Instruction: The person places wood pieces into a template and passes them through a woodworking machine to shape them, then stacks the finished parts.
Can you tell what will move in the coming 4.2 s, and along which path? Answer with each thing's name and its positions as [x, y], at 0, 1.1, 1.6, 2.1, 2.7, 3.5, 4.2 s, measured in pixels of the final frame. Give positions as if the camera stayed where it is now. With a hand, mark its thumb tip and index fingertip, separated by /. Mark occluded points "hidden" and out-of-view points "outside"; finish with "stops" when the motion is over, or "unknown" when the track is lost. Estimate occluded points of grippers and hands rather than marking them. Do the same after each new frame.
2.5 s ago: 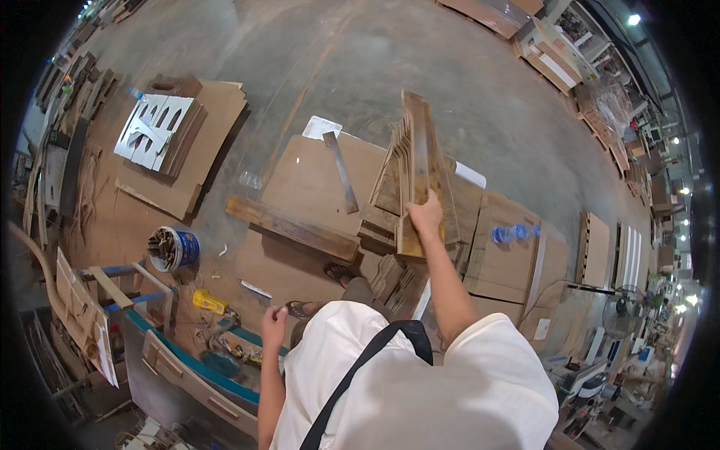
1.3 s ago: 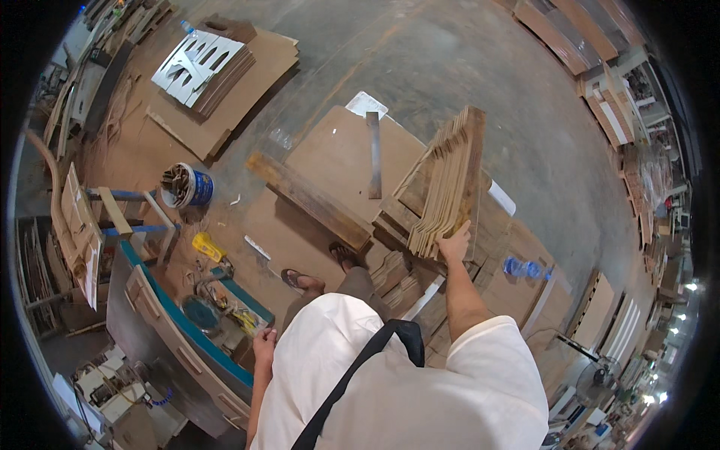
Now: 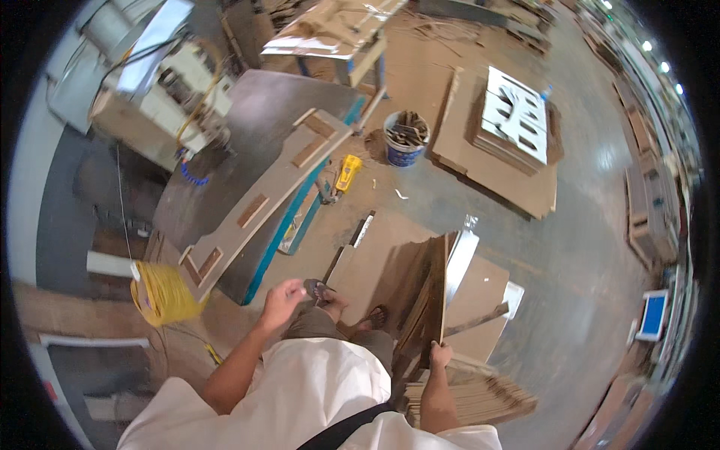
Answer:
brown wood-grain plank: [434, 295] [447, 185] [325, 181] [251, 213] [254, 220] [261, 211] [229, 244]
long template board with wooden stop blocks: [263, 202] [238, 214] [249, 216] [239, 221] [243, 227] [250, 218] [218, 247]
left hand: [303, 293]/[300, 285] [217, 271]/[199, 269] [203, 269]/[198, 270] [209, 267]/[199, 273] [214, 268]/[200, 265] [223, 275]/[208, 269] [235, 321]/[205, 314]
right hand: [434, 343]/[438, 345] [494, 228]/[512, 249] [396, 152]/[419, 147] [295, 157]/[311, 144] [298, 164]/[298, 160] [328, 170]/[332, 150] [271, 193]/[267, 163]

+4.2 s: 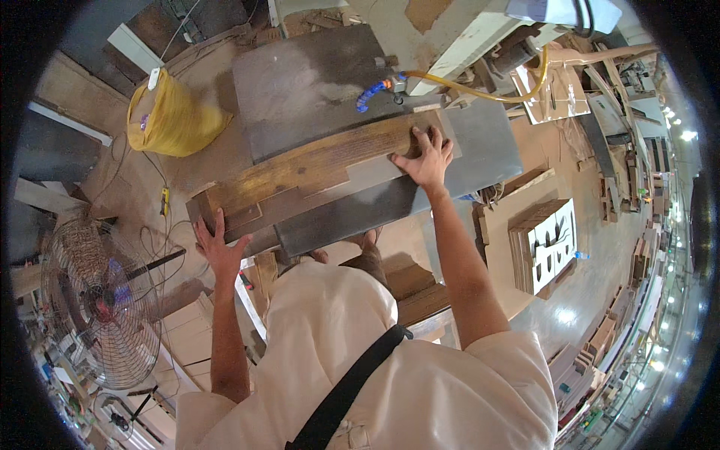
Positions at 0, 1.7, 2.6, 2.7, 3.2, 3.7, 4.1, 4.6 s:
brown wood-grain plank: [309, 164] [321, 160] [325, 154] [325, 154] [339, 153] [332, 154] stops
long template board with wooden stop blocks: [321, 187] [341, 179] [345, 173] [344, 173] [354, 173] [347, 172] [349, 167] [346, 165]
left hand: [248, 237]/[220, 210] [281, 243]/[245, 222] [286, 241]/[250, 220] [287, 241]/[250, 219] [286, 243]/[251, 220] [283, 240]/[249, 214] [282, 232]/[249, 206] [282, 228]/[248, 202]
right hand: [394, 159]/[415, 130] [402, 132]/[417, 103] [405, 129]/[419, 103] [404, 130]/[421, 103] [404, 132]/[422, 103] [400, 133]/[419, 102] [400, 133]/[413, 106] [406, 132]/[419, 110]

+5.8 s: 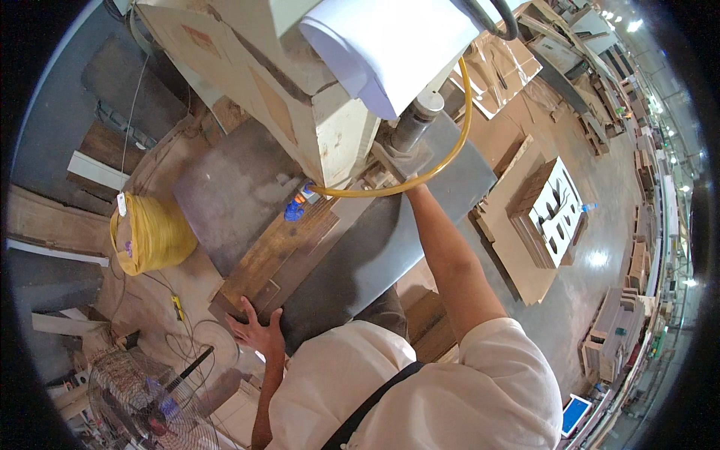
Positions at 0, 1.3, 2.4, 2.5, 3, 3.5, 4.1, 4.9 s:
brown wood-grain plank: [308, 218] [317, 214] [323, 192] [322, 192] [324, 192] [324, 196] [327, 194] [335, 192]
long template board with wooden stop blocks: [324, 227] [333, 221] [339, 204] [338, 203] [338, 204] [340, 203] [344, 202] [353, 198]
left hand: [279, 310]/[242, 298] [285, 296]/[249, 286] [285, 286]/[248, 272] [285, 286]/[249, 273] unknown
right hand: [372, 172]/[380, 137] [380, 156]/[387, 130] [314, 234]/[327, 201] [314, 231]/[326, 201] [316, 230]/[328, 202] [323, 226]/[333, 198] [326, 222]/[338, 193] [332, 215]/[345, 186]

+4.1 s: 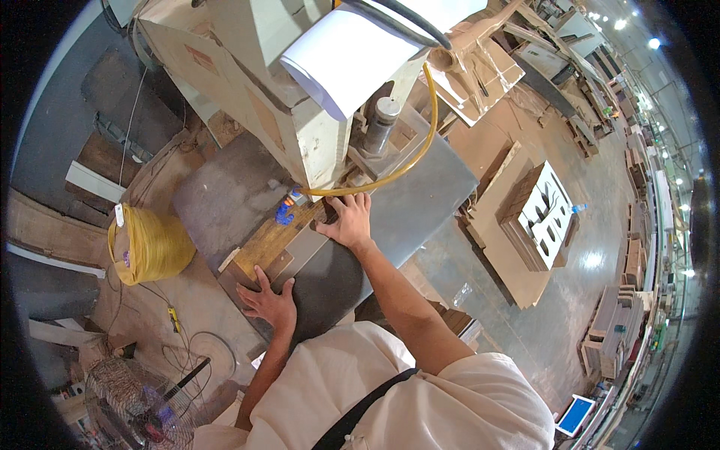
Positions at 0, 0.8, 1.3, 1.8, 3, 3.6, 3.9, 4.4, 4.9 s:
brown wood-grain plank: [319, 200] [327, 198] [326, 195] [329, 195] [330, 195] [337, 196] [338, 197] [342, 194] [346, 189]
long template board with wooden stop blocks: [335, 207] [344, 204] [344, 201] [347, 200] [353, 198] [360, 196] [362, 195] [364, 194] [368, 190]
left hand: [291, 280]/[256, 266] [297, 273]/[262, 259] [299, 271]/[265, 255] [303, 266]/[268, 251] [311, 259]/[278, 241] [315, 255]/[281, 237] [317, 254]/[283, 235] unknown
right hand: [319, 226]/[329, 198] [324, 220]/[336, 192] [327, 216]/[338, 185] [331, 212]/[340, 182] [342, 206]/[353, 183] [345, 204]/[357, 173] [346, 203]/[358, 175] [351, 198]/[362, 175] [360, 195]/[368, 175]

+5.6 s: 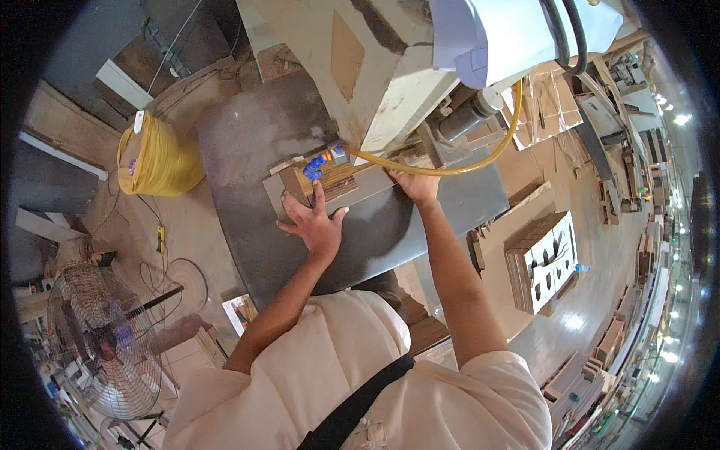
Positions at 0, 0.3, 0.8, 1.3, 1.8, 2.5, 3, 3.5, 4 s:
brown wood-grain plank: [385, 159] [388, 151] [393, 147] [402, 145] [405, 142] [401, 143] [407, 148] [415, 157] [417, 164]
long template board with wooden stop blocks: [405, 168] [406, 162] [409, 159] [416, 157] [417, 157] [414, 161] [418, 169] [421, 178] [423, 183]
left hand: [344, 211]/[319, 183] [348, 210]/[322, 181] [350, 205]/[322, 178] [352, 203]/[324, 176] [359, 202]/[330, 175] [360, 204]/[337, 178] [357, 205]/[339, 177] stops
right hand: [391, 171]/[407, 159] [396, 165]/[418, 154] [398, 159]/[422, 139] [401, 159]/[417, 141] [404, 156]/[422, 141] [408, 160]/[423, 145] [411, 169]/[429, 153] [414, 177]/[432, 164] [415, 184]/[434, 172]

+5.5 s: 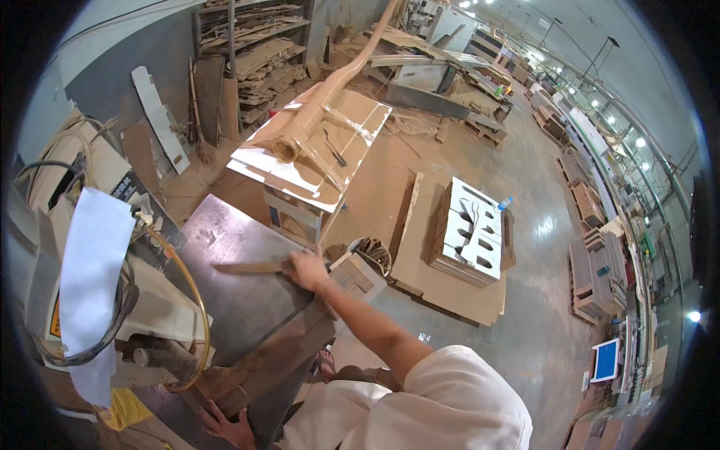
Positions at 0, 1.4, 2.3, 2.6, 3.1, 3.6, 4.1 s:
brown wood-grain plank: [264, 358] [267, 341] [265, 371] [257, 405] [242, 408] [239, 409] [272, 408]
long template board with wooden stop blocks: [281, 367] [287, 343] [282, 377] [277, 414] [260, 407] [257, 407] [288, 403]
thin wood offcut strip: [257, 268] [378, 260] hidden hidden hidden hidden hidden
left hand: [242, 405]/[209, 401] [247, 421]/[215, 417] [258, 437]/[227, 435] outside outside outside [343, 448]/outside
right hand: [289, 273]/[289, 260] [392, 260]/[393, 266] [314, 309]/[315, 285] [294, 359]/[285, 326] [250, 343]/[230, 315] [239, 336]/[219, 312] [239, 318]/[211, 303]

